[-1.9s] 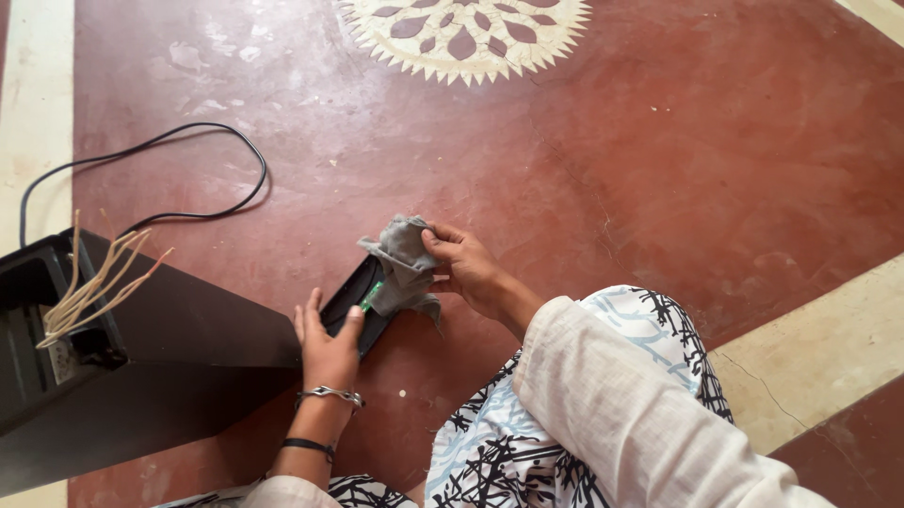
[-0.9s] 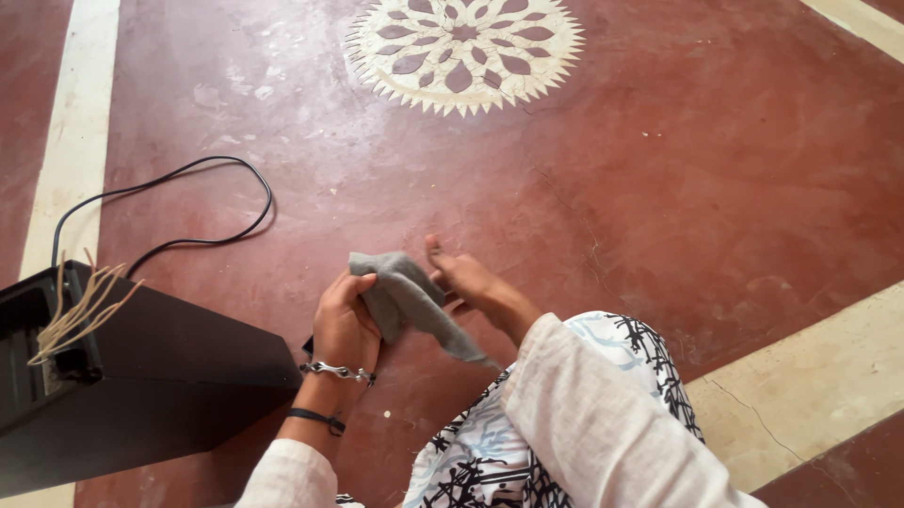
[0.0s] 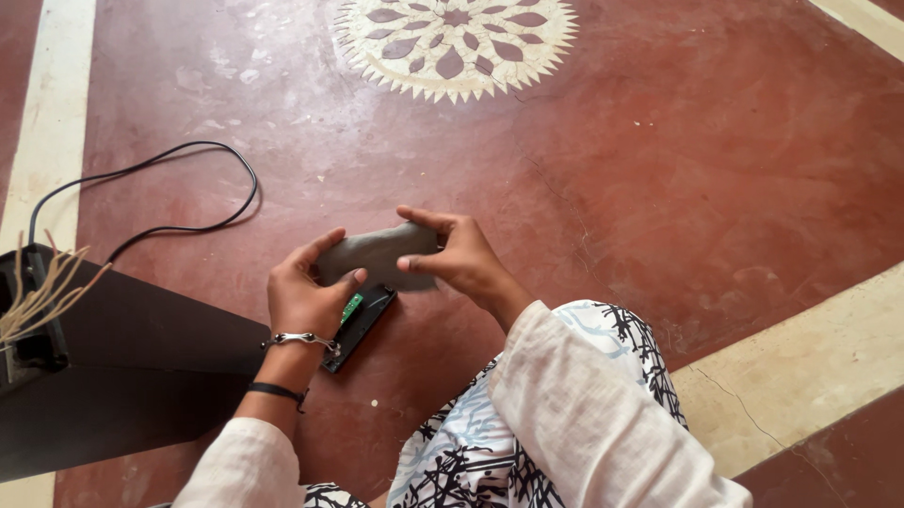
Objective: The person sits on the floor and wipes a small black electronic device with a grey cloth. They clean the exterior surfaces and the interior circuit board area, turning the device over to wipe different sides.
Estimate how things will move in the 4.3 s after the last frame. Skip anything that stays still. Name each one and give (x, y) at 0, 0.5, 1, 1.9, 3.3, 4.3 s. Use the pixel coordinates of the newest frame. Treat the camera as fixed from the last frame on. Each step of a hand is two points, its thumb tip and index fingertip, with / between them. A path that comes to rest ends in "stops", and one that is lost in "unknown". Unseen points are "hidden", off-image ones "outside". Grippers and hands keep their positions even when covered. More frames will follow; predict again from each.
grey cloth: (377, 257) (382, 272) (382, 261) (376, 258) (374, 293) (354, 329)
left hand: (365, 274)/(344, 232) (348, 251)/(347, 255) (355, 274)/(318, 241) (301, 252)/(318, 254) (317, 257)/(317, 233) (352, 331)/(362, 323)
right hand: (402, 264)/(398, 212) (410, 235)/(407, 246) (410, 239)/(401, 238) (448, 193)/(418, 243) (357, 298)/(345, 253) (396, 323)/(384, 294)

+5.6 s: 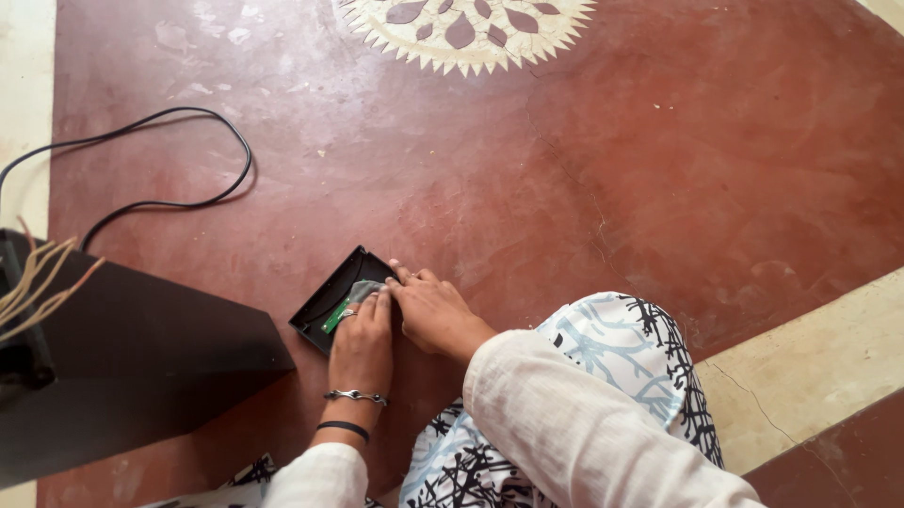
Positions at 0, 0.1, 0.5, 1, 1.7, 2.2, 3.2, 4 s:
grey cloth: (363, 294) (360, 301) (333, 334) (388, 296) (363, 308) (394, 299) (373, 322) (382, 298)
small black electronic device with green circuit board: (345, 299) (343, 300) (339, 306) (340, 311) (341, 302) (352, 309) (362, 291) (366, 282)
left hand: (379, 323)/(382, 289) (364, 332)/(372, 300) (335, 362)/(344, 336) (380, 301)/(381, 281) (369, 338)/(370, 314) (383, 317)/(396, 300) (347, 304)/(363, 303) (389, 328)/(409, 280)
right hand: (418, 316)/(392, 278) (417, 315)/(389, 279) (408, 312)/(382, 282) (405, 319)/(388, 288) (404, 293)/(393, 293) (408, 285)/(411, 285) (416, 289)/(417, 255) (417, 280)/(418, 274)

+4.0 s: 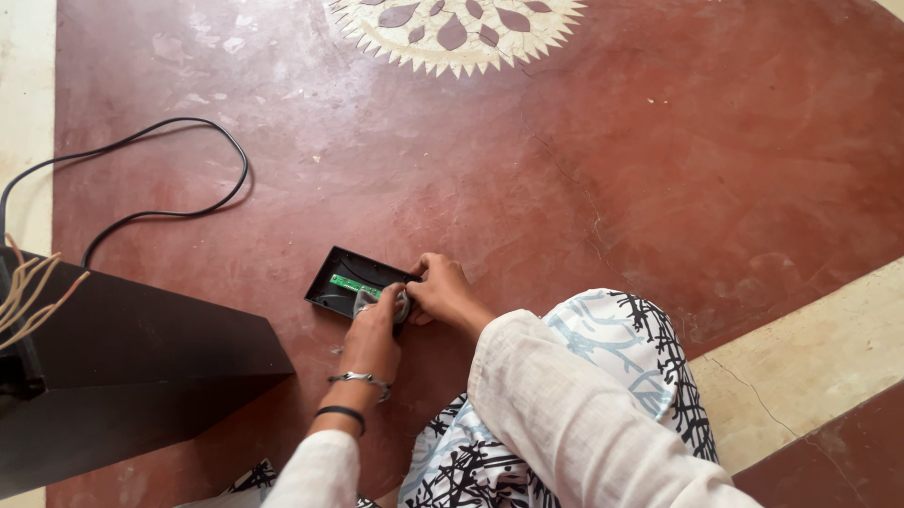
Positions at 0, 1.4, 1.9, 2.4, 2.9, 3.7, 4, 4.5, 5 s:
grey cloth: (376, 302) (383, 307) (385, 290) (392, 300) (368, 304) (354, 312) (343, 281) (352, 252) (357, 261)
small black electronic device with green circuit board: (360, 286) (364, 282) (360, 273) (354, 275) (368, 259) (368, 266) (370, 277) (380, 276) (368, 272)
left hand: (383, 331)/(401, 283) (358, 318)/(378, 285) (398, 319)/(397, 269) (387, 317)/(389, 281) (373, 280)/(340, 270) (337, 304)/(317, 287) (333, 273)/(324, 260) (385, 291)/(380, 251) (416, 291)/(396, 251)
right hand: (410, 283)/(412, 278) (416, 280)/(415, 282) (414, 281)/(413, 288) (413, 284)/(398, 303) (393, 261)/(391, 266) (385, 308)/(377, 257) (402, 280)/(389, 262) (410, 286)/(398, 271) (397, 286)/(404, 279)

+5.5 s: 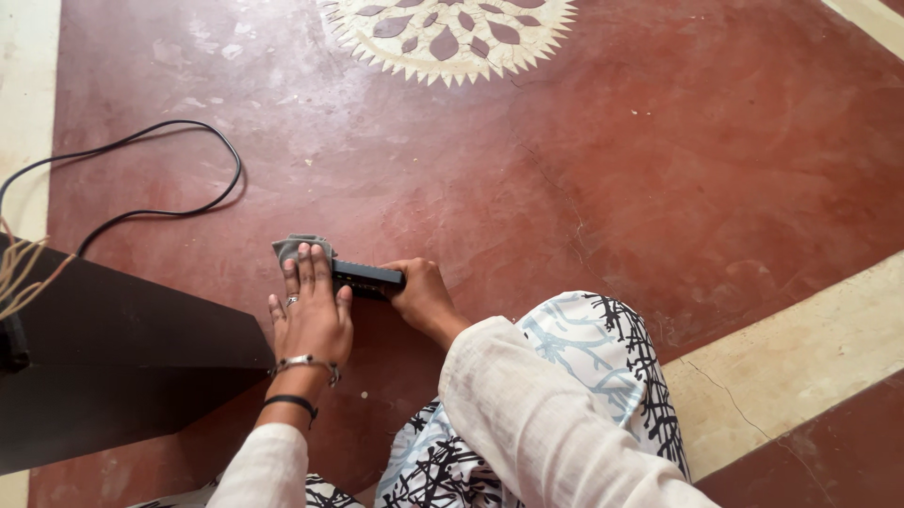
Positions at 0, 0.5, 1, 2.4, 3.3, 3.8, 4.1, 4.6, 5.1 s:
grey cloth: (304, 254) (361, 259) (309, 277) (344, 278) (341, 248) (304, 244) (343, 282) (307, 268) (340, 269)
small black electronic device with green circuit board: (353, 278) (341, 263) (343, 276) (355, 258) (365, 265) (371, 269) (357, 268) (348, 275) (322, 270)
left hand: (347, 285)/(314, 246) (411, 305)/(386, 260) (323, 255)/(284, 248) (329, 272)/(313, 241) (381, 271)/(390, 245) (367, 245)/(357, 226) (322, 245)/(331, 234) (314, 271)/(321, 237) (384, 306)/(383, 257)
right hand: (380, 285)/(374, 272) (382, 282)/(388, 281) (379, 286)/(364, 270) (373, 273)/(373, 265) (377, 267)/(369, 270) (374, 275)/(374, 278) (378, 285)/(368, 275) (355, 277)/(352, 244) (384, 278)/(379, 271)

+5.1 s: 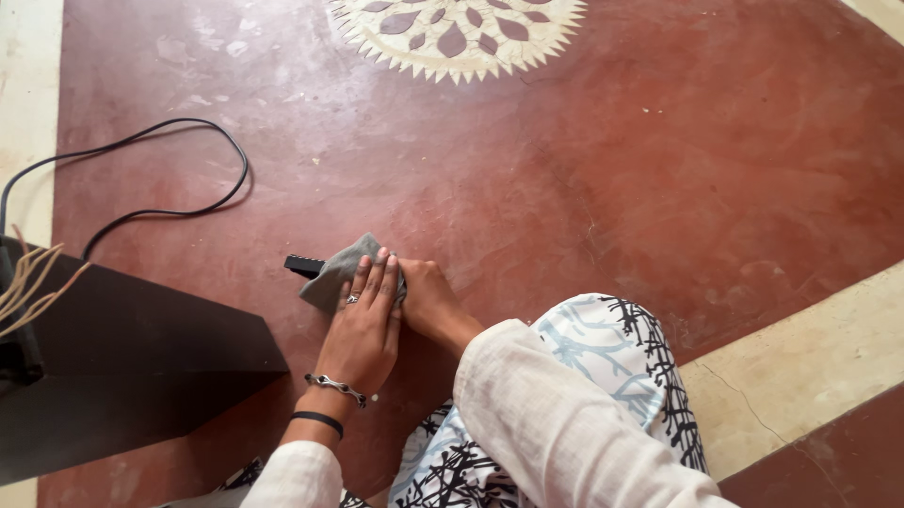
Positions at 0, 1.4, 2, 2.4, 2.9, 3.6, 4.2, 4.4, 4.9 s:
grey cloth: (350, 272) (313, 250) (312, 222) (356, 246) (363, 254) (298, 291) (315, 256) (328, 276) (330, 235)
small black electronic device with green circuit board: (332, 274) (362, 272) (353, 254) (373, 275) (349, 253) (358, 259) stops
left hand: (395, 310)/(394, 260) (314, 286)/(303, 216) (300, 233)/(297, 197) (357, 254)/(369, 220) (382, 282)/(402, 245) (276, 268)/(266, 269) (328, 264)/(329, 229) (330, 259)/(332, 237) (334, 251)/(333, 240)
right hand: (393, 281)/(389, 274) (386, 286)/(379, 273) (366, 281)/(362, 257) (378, 269)/(378, 258) (375, 275)/(371, 266) stops

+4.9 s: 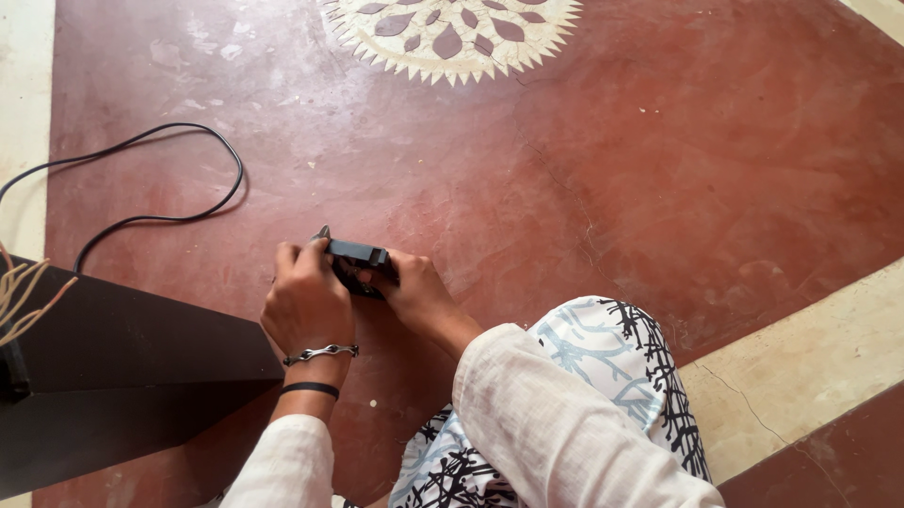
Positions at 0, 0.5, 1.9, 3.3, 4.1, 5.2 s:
grey cloth: (321, 240) hidden (337, 312) (383, 317) (365, 268) (381, 328)
left hand: (325, 256)/(324, 244) (319, 263)/(314, 259) (325, 252)/(323, 249) (367, 261)/(359, 259) (353, 279)/(365, 260) (358, 274)/(354, 274)

